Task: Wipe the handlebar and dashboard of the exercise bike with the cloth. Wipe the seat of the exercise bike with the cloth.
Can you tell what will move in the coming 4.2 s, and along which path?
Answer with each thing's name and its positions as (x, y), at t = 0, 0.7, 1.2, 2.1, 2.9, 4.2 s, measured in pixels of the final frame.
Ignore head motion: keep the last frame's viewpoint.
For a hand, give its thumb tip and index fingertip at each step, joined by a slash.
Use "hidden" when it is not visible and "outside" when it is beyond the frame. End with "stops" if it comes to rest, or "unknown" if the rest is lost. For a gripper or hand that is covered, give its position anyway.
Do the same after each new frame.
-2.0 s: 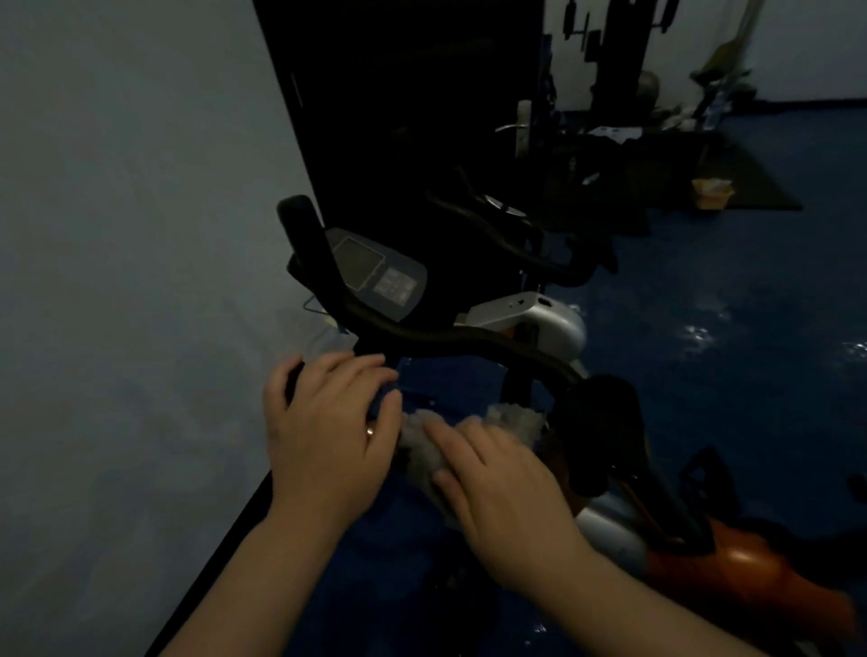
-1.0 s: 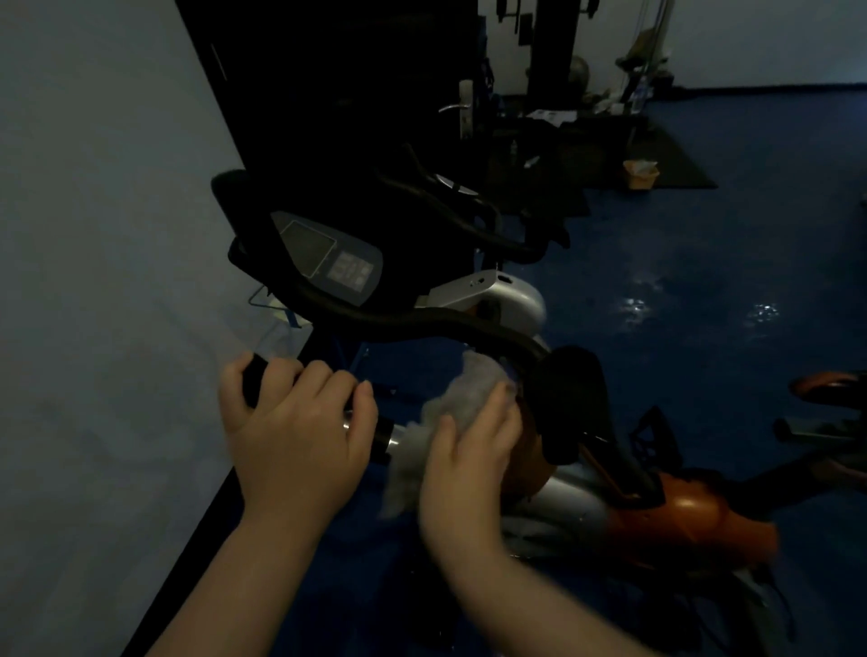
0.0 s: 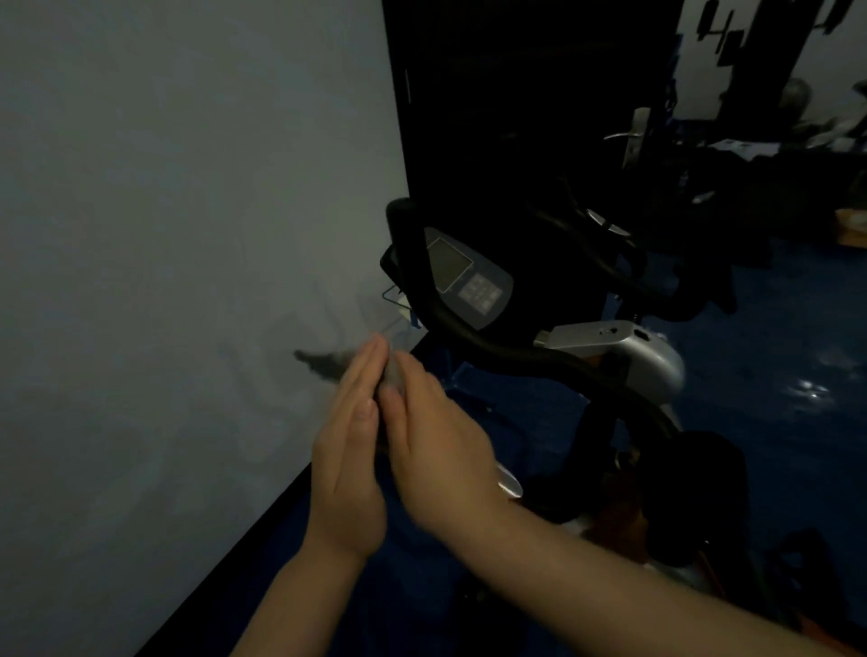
gray cloth: (386, 373) (561, 470) (584, 449) (613, 592) outside outside
left hand: (370, 393)/(380, 345) (485, 422)/(493, 389) (484, 418)/(485, 430) (550, 500)/(557, 477) outside outside
right hand: (380, 390)/(370, 362) (548, 580)/(547, 481) (525, 470)/(612, 449) (630, 644)/(643, 617) unknown

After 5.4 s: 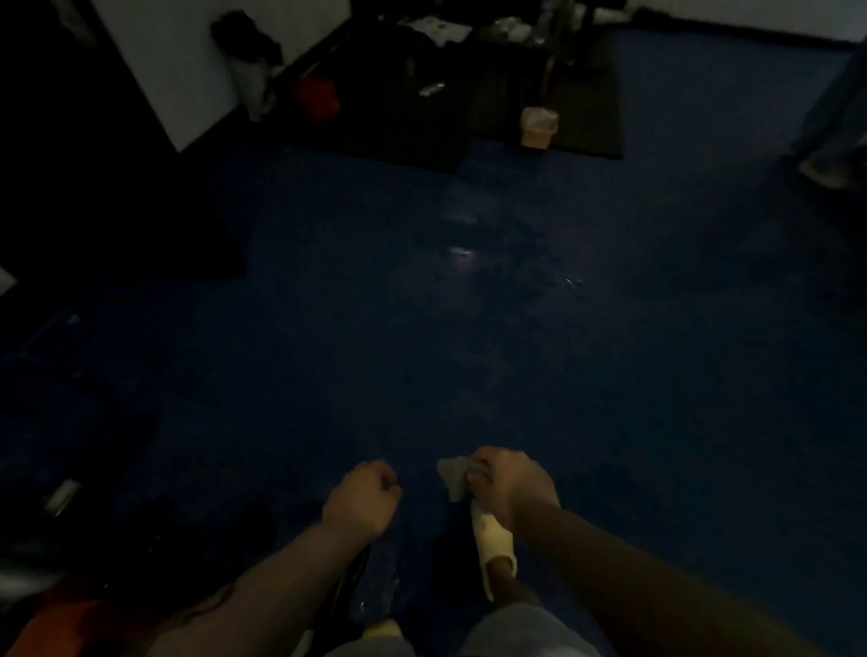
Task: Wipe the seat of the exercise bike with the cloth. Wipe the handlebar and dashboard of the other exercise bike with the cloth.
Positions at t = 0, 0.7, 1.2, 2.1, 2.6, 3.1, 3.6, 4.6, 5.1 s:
gray cloth: (457, 475) (369, 363) (253, 316) outside outside outside outside outside outside
left hand: (392, 483)/(394, 477) (330, 396)/(333, 399) (225, 362)/(228, 366) outside outside outside outside outside outside
right hand: (473, 464)/(470, 469) (378, 345)/(382, 354) (252, 299)/(257, 308) outside outside outside outside outside outside

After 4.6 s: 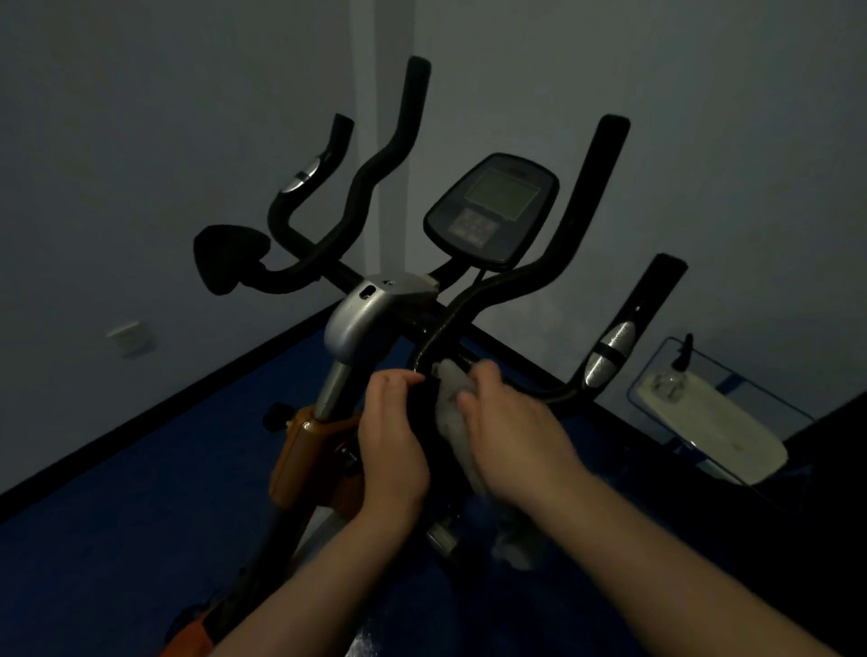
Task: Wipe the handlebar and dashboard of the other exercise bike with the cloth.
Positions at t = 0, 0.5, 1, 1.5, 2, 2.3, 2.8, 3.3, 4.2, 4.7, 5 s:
gray cloth: (458, 423) (447, 410) (513, 395) (507, 415) (595, 377) (576, 373) (597, 342) (641, 310) (607, 364) (552, 368) (454, 369)
left hand: (399, 379)/(424, 383) (406, 375)/(421, 392) (447, 349)/(448, 352) (439, 352)/(436, 355) (539, 330)/(539, 319) (544, 344)/(539, 345) (539, 349)/(535, 354) (539, 345)/(536, 353) (496, 322)/(506, 318) (431, 367)/(436, 360) (431, 364)/(431, 359)
right hand: (456, 389)/(462, 389) (460, 381)/(451, 386) (528, 386)/(525, 387) (466, 367)/(482, 365) (619, 350)/(606, 352) (579, 354)/(589, 364) (602, 330)/(614, 326) (677, 295)/(650, 291) (514, 400)/(535, 401) (477, 391)/(480, 371) (456, 358)/(447, 345)

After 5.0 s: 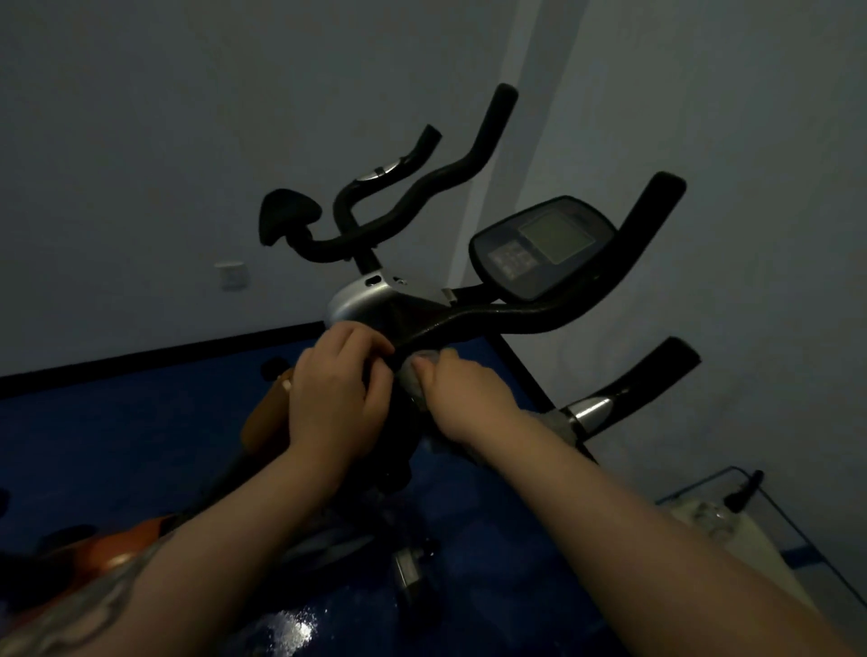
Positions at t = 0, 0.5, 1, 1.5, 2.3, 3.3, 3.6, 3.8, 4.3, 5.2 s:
gray cloth: (420, 379) (514, 429) (517, 429) (609, 311) (535, 423) (403, 309) (439, 311) (367, 358) (371, 344) (439, 325)
left hand: (377, 358)/(385, 355) (381, 358)/(388, 357) (441, 390)/(441, 385) (428, 383)/(431, 389) (348, 337)/(364, 333) (332, 349)/(344, 344) (338, 355)/(340, 340) (346, 350)/(350, 338) (335, 365)/(343, 362) (391, 315)/(393, 297)
right hand: (423, 368)/(425, 355) (470, 419)/(490, 440) (472, 438)/(486, 422) (691, 311)/(656, 330) (419, 362)/(437, 362) (384, 312)/(394, 298) (358, 350)/(361, 360) (368, 353)/(367, 352) (354, 345)/(352, 342) (399, 319)/(405, 323)

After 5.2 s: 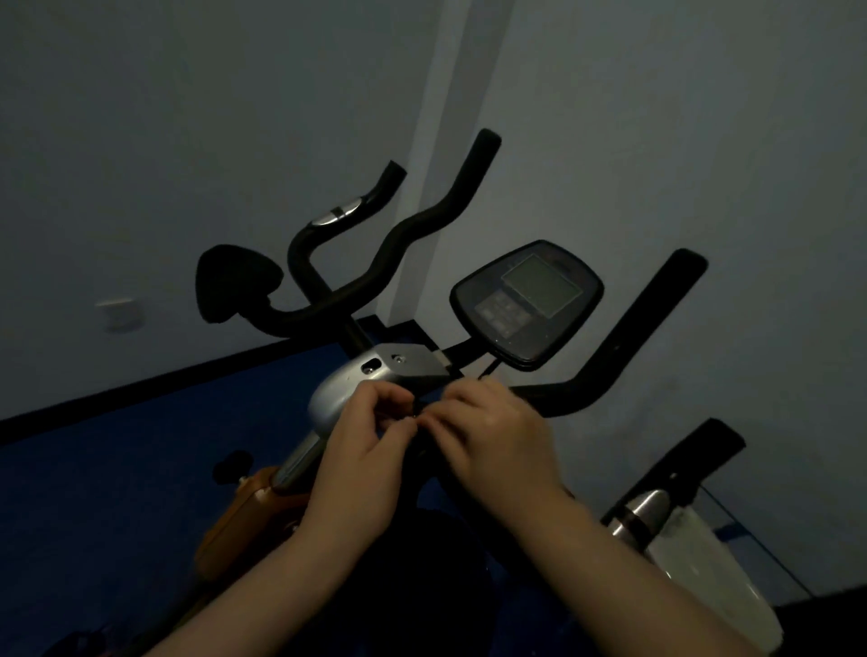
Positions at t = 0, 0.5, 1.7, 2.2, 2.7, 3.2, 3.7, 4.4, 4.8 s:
gray cloth: (471, 424) (507, 405) (581, 496) (611, 473) (591, 385) (614, 431) (653, 414) (557, 440) (687, 303)
left hand: (414, 420)/(420, 404) (439, 435)/(448, 421) (519, 367)/(520, 383) (489, 372)/(507, 373) (424, 406)/(441, 399) (389, 409)/(405, 398) (405, 408)/(422, 402) (506, 334)/(522, 331) (536, 362)/(537, 363)
right hand: (425, 423)/(429, 425) (503, 389)/(504, 391) (559, 362)/(550, 358) (609, 339)/(602, 334) (612, 341)/(604, 330) (522, 352)/(516, 347) (560, 350)/(554, 343) (576, 324)/(575, 318) (676, 285)/(707, 275)

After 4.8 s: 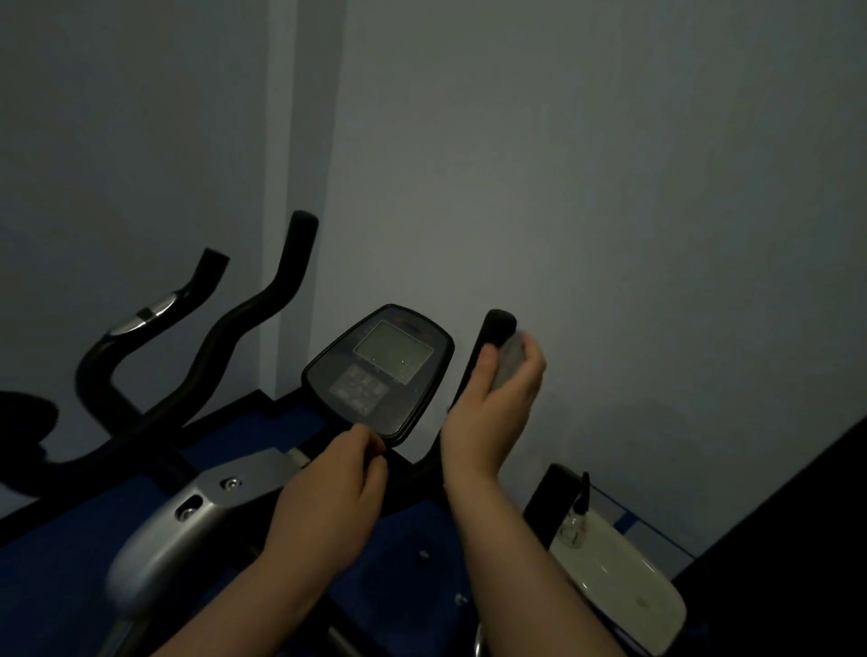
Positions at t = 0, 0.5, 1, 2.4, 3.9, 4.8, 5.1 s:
gray cloth: (508, 359) (497, 391) (504, 397) (248, 576) (233, 540) (247, 546) (243, 537)
left hand: (385, 449)/(387, 448) (383, 451)/(387, 451) (382, 451)/(384, 454) (224, 607)/(230, 622) (200, 630)/(225, 625) (200, 633)/(225, 631) (204, 631)/(224, 636)
right hand: (494, 345)/(518, 329) (496, 386)/(514, 361) (494, 387)/(505, 362) (234, 586)/(212, 568) (224, 553)/(213, 539) (231, 576)/(209, 569) (225, 562)/(209, 550)

